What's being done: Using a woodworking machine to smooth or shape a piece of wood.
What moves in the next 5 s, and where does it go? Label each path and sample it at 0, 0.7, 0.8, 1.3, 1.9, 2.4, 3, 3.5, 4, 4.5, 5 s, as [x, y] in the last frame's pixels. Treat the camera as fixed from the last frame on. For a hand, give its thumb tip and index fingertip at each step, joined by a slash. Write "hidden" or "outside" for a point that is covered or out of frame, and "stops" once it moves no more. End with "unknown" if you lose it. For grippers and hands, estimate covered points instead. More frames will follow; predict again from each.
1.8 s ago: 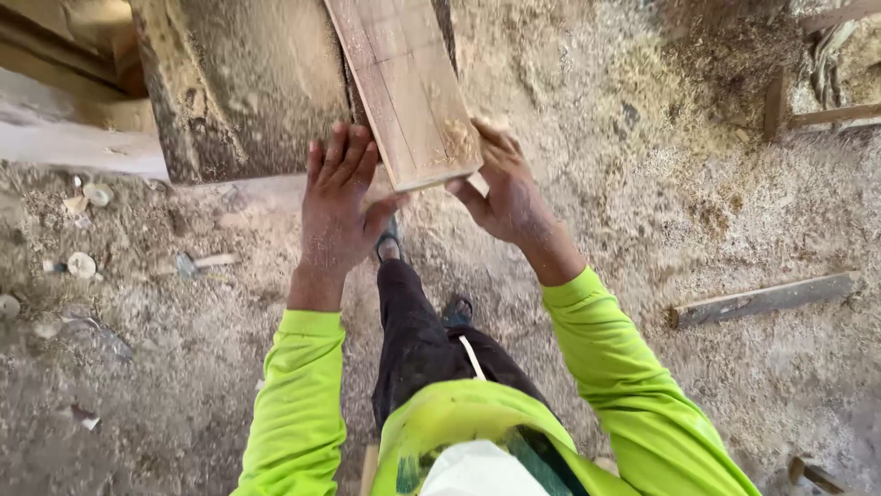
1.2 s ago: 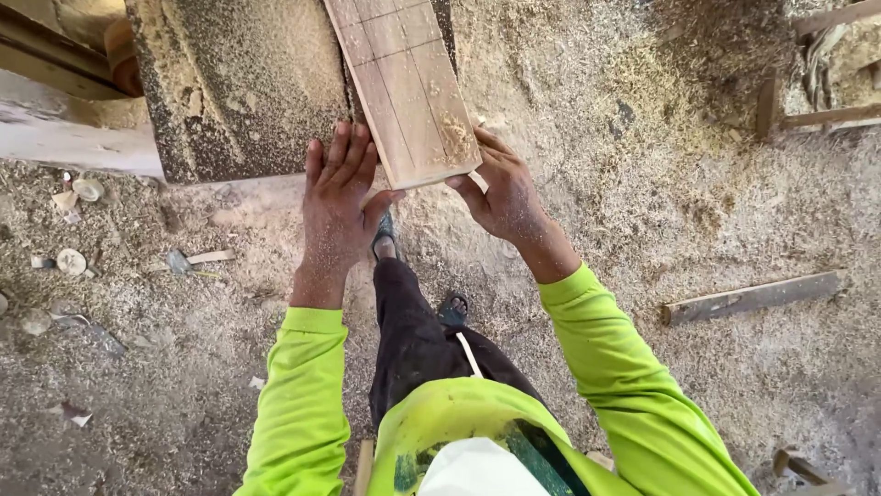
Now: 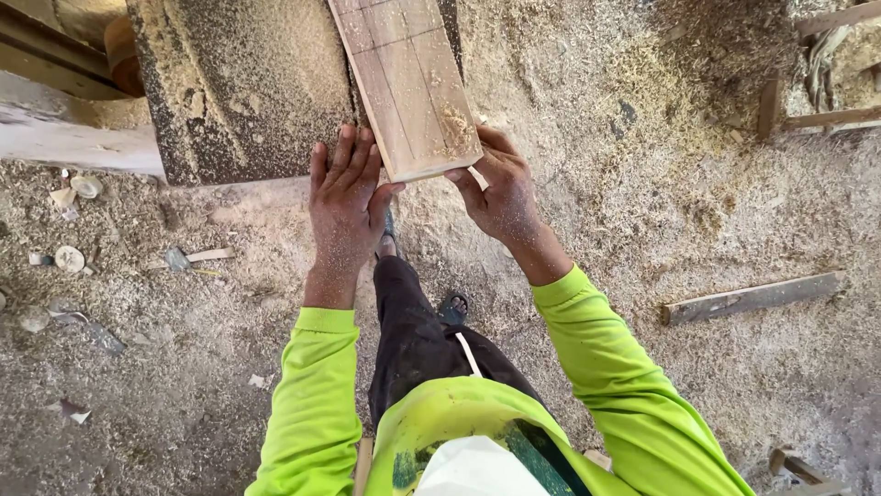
left hand: [403, 184]/[380, 147] [402, 179]/[381, 147] [401, 179]/[381, 147] [393, 176]/[376, 140] [464, 169]/[357, 120] [452, 191]/[361, 108] [440, 175]/[352, 93] [443, 169]/[356, 92] [443, 163]/[357, 86] [437, 160]/[350, 85] [433, 160]/[352, 84]
right hand: [450, 170]/[448, 164] [448, 166]/[448, 162] [447, 166]/[448, 161] [444, 162]/[444, 158] [423, 151]/[426, 95] [407, 197]/[449, 76] [409, 191]/[459, 71] [416, 180]/[461, 69] [418, 178]/[463, 62] [411, 173]/[463, 60] [410, 175]/[465, 66]

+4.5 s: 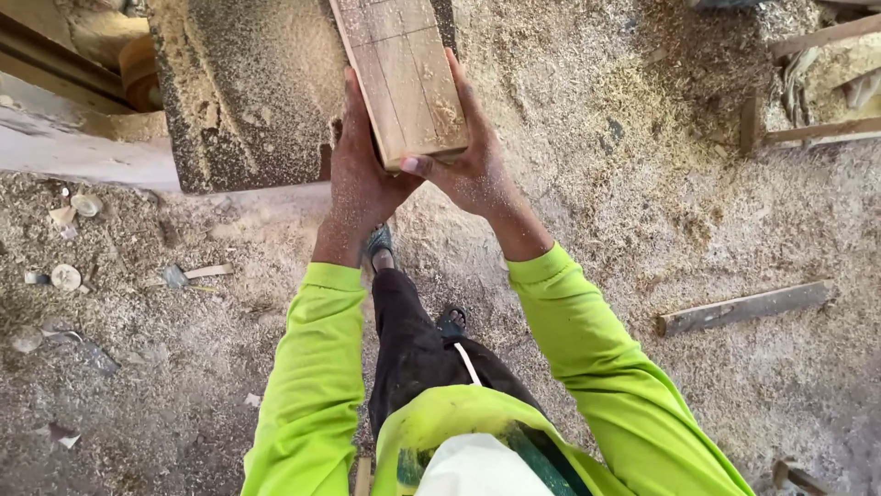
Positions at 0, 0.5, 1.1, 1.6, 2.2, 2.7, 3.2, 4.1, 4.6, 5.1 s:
pencil-marked wooden plank: [399, 72] [401, 74] [410, 56] [409, 60] [406, 64] [402, 63] [400, 64] [401, 58] [401, 47] [368, 14]
left hand: [427, 151]/[343, 75] [423, 153]/[345, 74] [403, 161]/[368, 96] [403, 164]/[379, 112] [403, 158]/[381, 115] [401, 152]/[379, 118] [388, 151]/[374, 114] [383, 145]/[372, 114] [387, 136]/[375, 110] [377, 154]/[372, 126]
right hand: [402, 159]/[451, 52] [401, 160]/[453, 57] [443, 165]/[444, 131] [437, 156]/[441, 122] [434, 152]/[436, 124] [431, 145]/[432, 129] [438, 142]/[433, 118] [439, 132]/[435, 121] [437, 123]/[437, 118] [424, 137]/[431, 92]

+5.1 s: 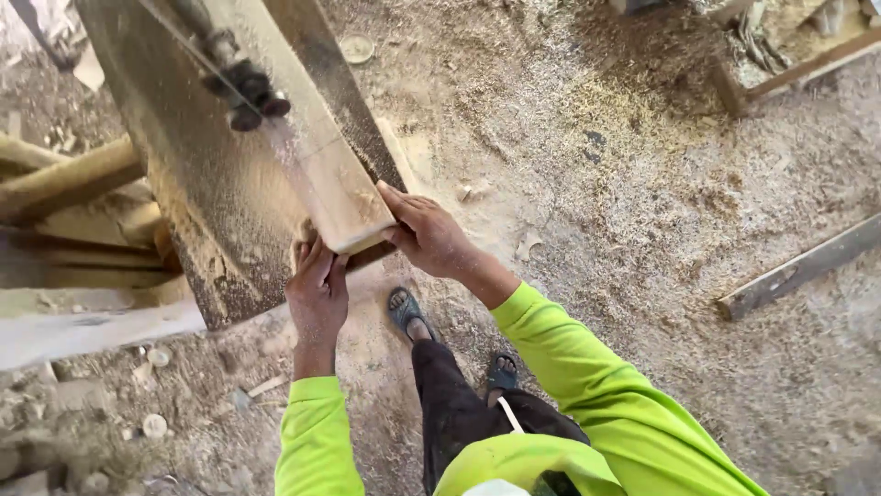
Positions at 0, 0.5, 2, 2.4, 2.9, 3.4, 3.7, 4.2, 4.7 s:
pencil-marked wooden plank: [311, 149] [335, 156] [348, 185] [347, 183] [349, 181] [345, 179] [344, 178] stops
left hand: [342, 254]/[333, 232] [349, 249]/[340, 232] [336, 245]/[334, 223] [337, 243]/[332, 222] [340, 241]/[332, 220] [337, 239]/[330, 220] [336, 238]/[330, 219] stops
right hand: [380, 230]/[377, 193] [390, 230]/[390, 189] [386, 222]/[391, 226] [384, 222]/[384, 220] [386, 221]/[392, 226] [385, 217]/[387, 218] [384, 216]/[380, 207] [384, 216]/[375, 194] [379, 213]/[380, 208]

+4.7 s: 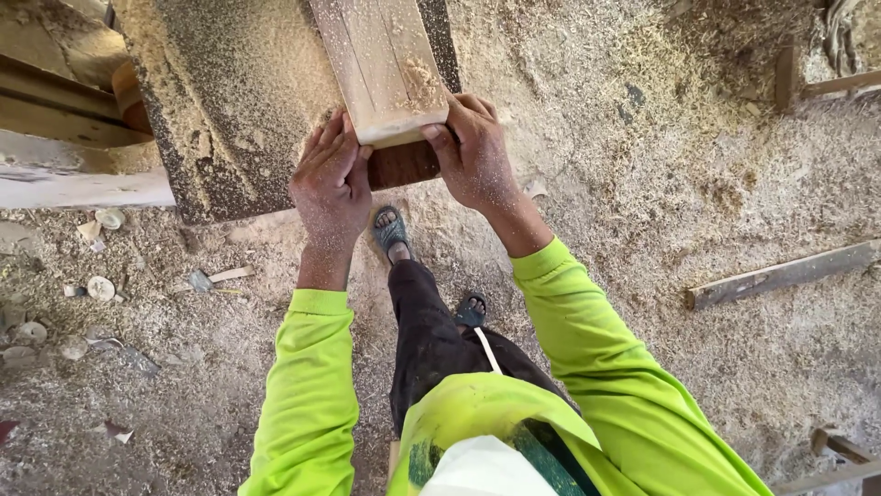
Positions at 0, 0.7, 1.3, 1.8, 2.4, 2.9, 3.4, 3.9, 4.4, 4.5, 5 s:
pencil-marked wooden plank: [380, 63] [383, 56] [384, 58] [377, 57] [372, 54] [367, 51] [371, 42] [379, 38] [370, 50] [373, 43] [373, 51]
right hand: [429, 124]/[427, 117] [433, 118]/[414, 92] [433, 115]/[413, 104] [427, 114]/[409, 77] [428, 115]/[407, 92] [421, 114]/[405, 64] [323, 129]/[444, 53] [343, 119]/[430, 71] [336, 112]/[427, 60] [334, 109]/[430, 56] [377, 132]/[430, 52]

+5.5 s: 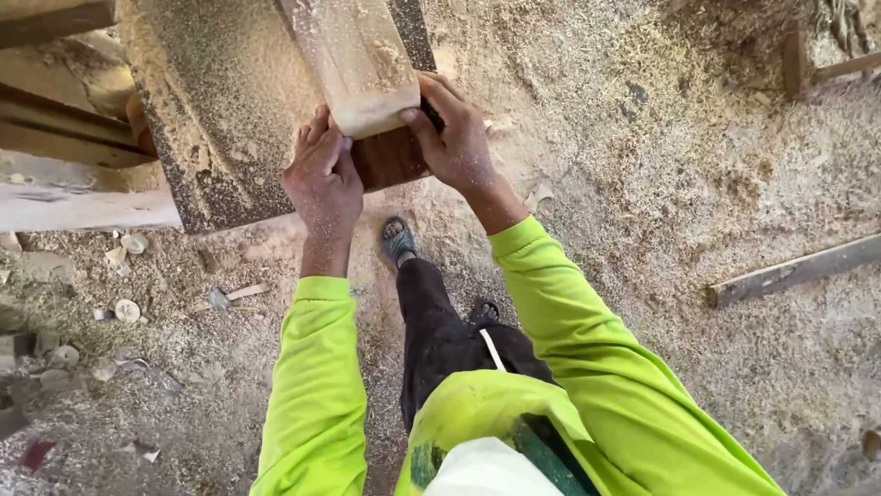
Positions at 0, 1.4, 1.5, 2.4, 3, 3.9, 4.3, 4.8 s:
pencil-marked wooden plank: [354, 61] [357, 69] [354, 67] [355, 62] [360, 60] [370, 42] [289, 36] [289, 36]
left hand: [335, 143]/[345, 117] [330, 136]/[344, 114] [330, 137]/[340, 113] [332, 138]/[343, 110] [332, 131]/[342, 109] [343, 142]/[343, 113] [323, 436]/[334, 443] [190, 401]/[186, 377]
right hand: [407, 107]/[400, 78] [399, 103]/[396, 86] [396, 103]/[394, 86] [415, 98]/[400, 68] [373, 127]/[411, 45] [328, 124]/[421, 41] [500, 299]/[549, 257] [416, 316]/[468, 255]

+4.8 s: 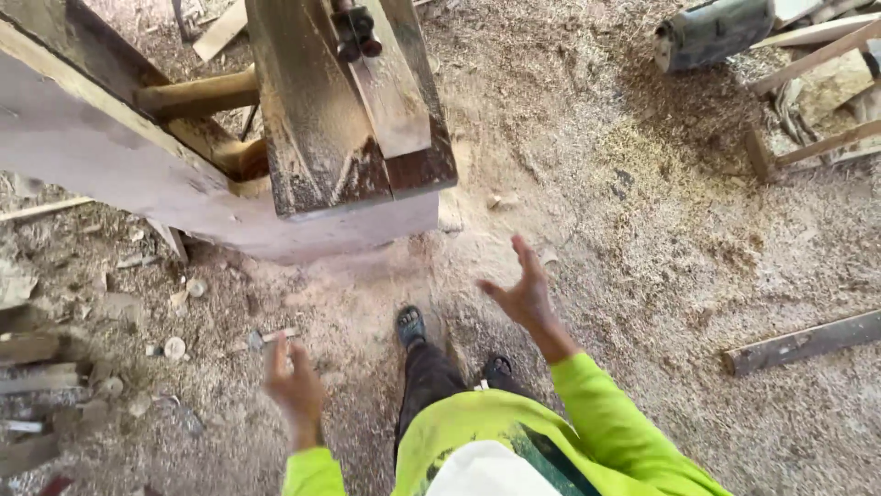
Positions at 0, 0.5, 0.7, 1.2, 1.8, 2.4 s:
pencil-marked wooden plank: [387, 80] [432, 73] [430, 81] [427, 93] [425, 110] [425, 115]
left hand: [296, 336]/[288, 328] [420, 162]/[411, 134] [416, 152]/[415, 126] [402, 133]/[414, 128] [409, 141]/[408, 130] [410, 137]/[407, 129]
right hand: [474, 276]/[515, 225] [404, 135]/[467, 110] [406, 127]/[478, 102] [404, 121]/[463, 95] [452, 107]/[453, 103] [453, 100]/[453, 102]

